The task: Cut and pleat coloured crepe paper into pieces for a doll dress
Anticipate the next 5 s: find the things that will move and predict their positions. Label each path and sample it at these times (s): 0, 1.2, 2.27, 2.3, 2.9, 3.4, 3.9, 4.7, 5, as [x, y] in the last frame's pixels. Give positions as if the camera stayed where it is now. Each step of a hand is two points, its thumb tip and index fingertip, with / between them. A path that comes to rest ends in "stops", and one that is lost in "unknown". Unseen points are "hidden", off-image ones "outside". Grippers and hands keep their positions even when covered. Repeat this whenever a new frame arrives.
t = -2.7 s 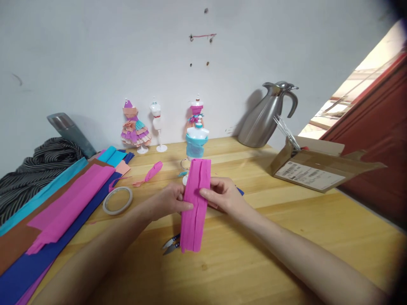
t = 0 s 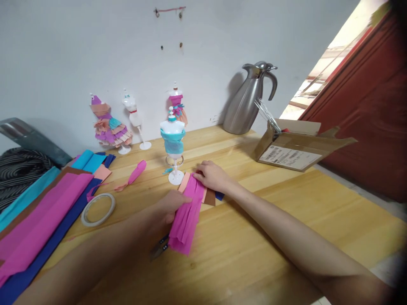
long folded magenta crepe paper strip: [187, 213] [189, 212] [167, 214] [166, 214] [170, 221] [169, 224] [168, 223] stops
folded peach crepe paper piece: [184, 182] [186, 183] [195, 193] [195, 193] [184, 182] [182, 191] [180, 192] [180, 195] [181, 196]
left hand: [196, 202]/[197, 200] [197, 199]/[199, 199] [178, 201]/[178, 206] [176, 202]/[176, 206] [177, 210]/[179, 220] [179, 212]/[181, 223] [179, 213]/[176, 225] [179, 217]/[175, 228] [180, 216]/[181, 227]
right hand: [195, 173]/[198, 175] [200, 171]/[209, 179] [193, 184]/[199, 183] [193, 185]/[198, 183] [193, 185]/[196, 181] [191, 190]/[188, 186] [192, 193]/[183, 188] [185, 188]/[187, 189] [186, 190]/[186, 188]

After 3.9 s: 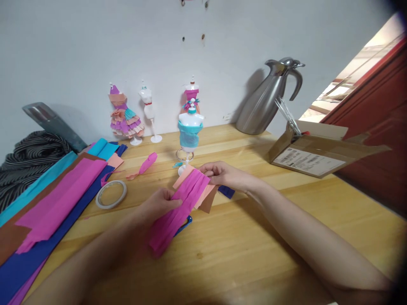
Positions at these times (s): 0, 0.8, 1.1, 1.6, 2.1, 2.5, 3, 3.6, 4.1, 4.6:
long folded magenta crepe paper strip: [179, 212] [181, 211] [181, 211] [181, 216] [182, 217] [183, 218] [182, 218] [173, 206] [165, 193] [161, 191]
blue-handled thread snips: [184, 225] [184, 225] [184, 225] [184, 225] [184, 225] [184, 225] [184, 225] [184, 225] [184, 225] [175, 229]
left hand: [190, 204]/[186, 215] [189, 207]/[185, 218] [191, 207]/[190, 217] [195, 213]/[195, 214] [197, 214]/[197, 213] [198, 214]/[197, 214] [198, 214]/[196, 214] [184, 200]/[184, 202] [174, 189]/[173, 192] [170, 186]/[172, 187]
right hand: [204, 186]/[195, 181] [198, 181]/[199, 182] [199, 183]/[198, 181] [197, 184]/[197, 184] [198, 184]/[196, 184] [198, 185]/[194, 185] [198, 180]/[195, 181] [206, 175]/[205, 176] [193, 208]/[188, 214] [199, 222]/[189, 225]

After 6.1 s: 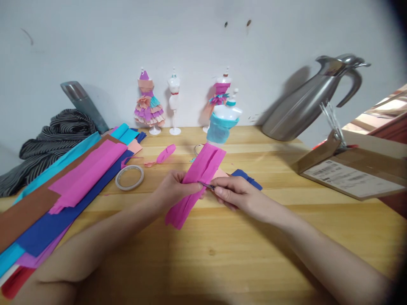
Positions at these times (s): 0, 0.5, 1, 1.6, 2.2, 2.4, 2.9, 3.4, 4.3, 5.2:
long folded magenta crepe paper strip: [195, 185] [195, 186] [195, 186] [194, 188] [193, 189] [193, 188] [194, 196] [195, 191] [196, 192] [198, 195]
left hand: [205, 187]/[206, 189] [204, 189]/[206, 192] [204, 189]/[206, 191] [204, 189]/[206, 191] [205, 190]/[206, 189] [206, 188]/[206, 188] [209, 199]/[208, 196] [204, 180]/[205, 189] [204, 189]/[200, 195] [205, 192]/[205, 196]
right hand: [211, 189]/[209, 200] [211, 190]/[207, 200] [211, 190]/[207, 201] [211, 191]/[211, 207] [211, 190]/[223, 205] [210, 192]/[214, 206] [207, 193]/[210, 207] [208, 187]/[215, 200] [208, 189]/[213, 200] [208, 192]/[210, 204]

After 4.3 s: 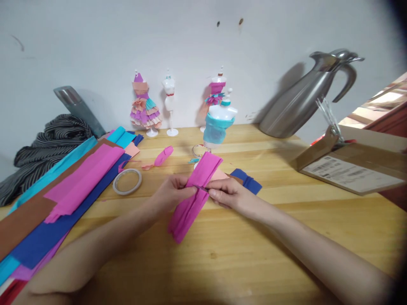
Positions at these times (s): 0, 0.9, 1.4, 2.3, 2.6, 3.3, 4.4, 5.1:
long folded magenta crepe paper strip: [195, 196] [196, 198] [195, 200] [196, 201] [196, 202] [195, 203] [190, 212] [182, 199]
blue-handled thread snips: [205, 189] [205, 192] [205, 192] [206, 189] [205, 189] [206, 189] [205, 189] [206, 220]
left hand: [202, 192]/[198, 198] [203, 195]/[204, 199] [205, 196]/[204, 201] [201, 190]/[195, 201] [200, 191]/[195, 201] [199, 190]/[194, 200] [198, 190]/[186, 200] [191, 174]/[182, 183]
right hand: [206, 192]/[212, 203] [206, 196]/[209, 207] [206, 195]/[216, 208] [207, 190]/[217, 202] stops

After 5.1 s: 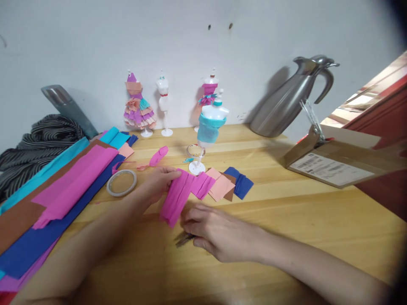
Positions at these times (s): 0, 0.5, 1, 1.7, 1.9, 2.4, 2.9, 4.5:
long folded magenta crepe paper strip: [177, 197] [185, 210] [194, 190] [197, 193] [199, 195] [187, 179] [176, 166] [212, 199]
short folded magenta crepe paper piece: [202, 186] [202, 186] [202, 186] [202, 186] [202, 186] [202, 186] [201, 186] [192, 179]
blue-handled thread snips: [201, 217] [201, 238] stops
left hand: [186, 173]/[177, 182] [197, 182]/[194, 192] [187, 168]/[204, 194] [202, 196]/[196, 201] [206, 202]/[197, 204] [193, 190]/[187, 195] [175, 178]/[170, 183] [206, 203]/[209, 202]

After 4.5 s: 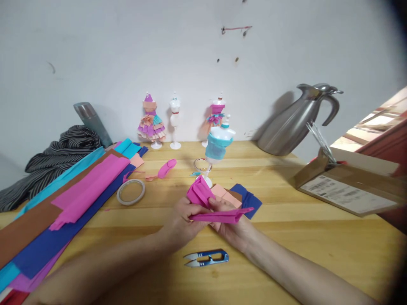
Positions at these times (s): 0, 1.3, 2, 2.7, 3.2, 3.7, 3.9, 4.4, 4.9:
long folded magenta crepe paper strip: [220, 216] [226, 229] [206, 199] [208, 203] [209, 204] [210, 208] [205, 217] [198, 199] [213, 216]
short folded magenta crepe paper piece: [202, 193] [221, 206] [241, 195] [246, 197] [249, 198] [248, 202] [226, 214] [207, 193] [211, 193]
left hand: [214, 219]/[217, 218] [211, 238]/[196, 235] [215, 214]/[209, 221] [216, 218]/[209, 226] [217, 219]/[209, 226] [218, 233]/[224, 207] [218, 217]/[214, 217] [207, 192]/[207, 196] [209, 197]/[206, 191]
right hand: [208, 199]/[206, 198] [216, 205]/[225, 214] [231, 192]/[236, 201] [227, 189]/[233, 196] [227, 189]/[234, 195] [227, 193]/[226, 185] [220, 203]/[211, 191] [210, 210]/[198, 193] [206, 204]/[215, 210]

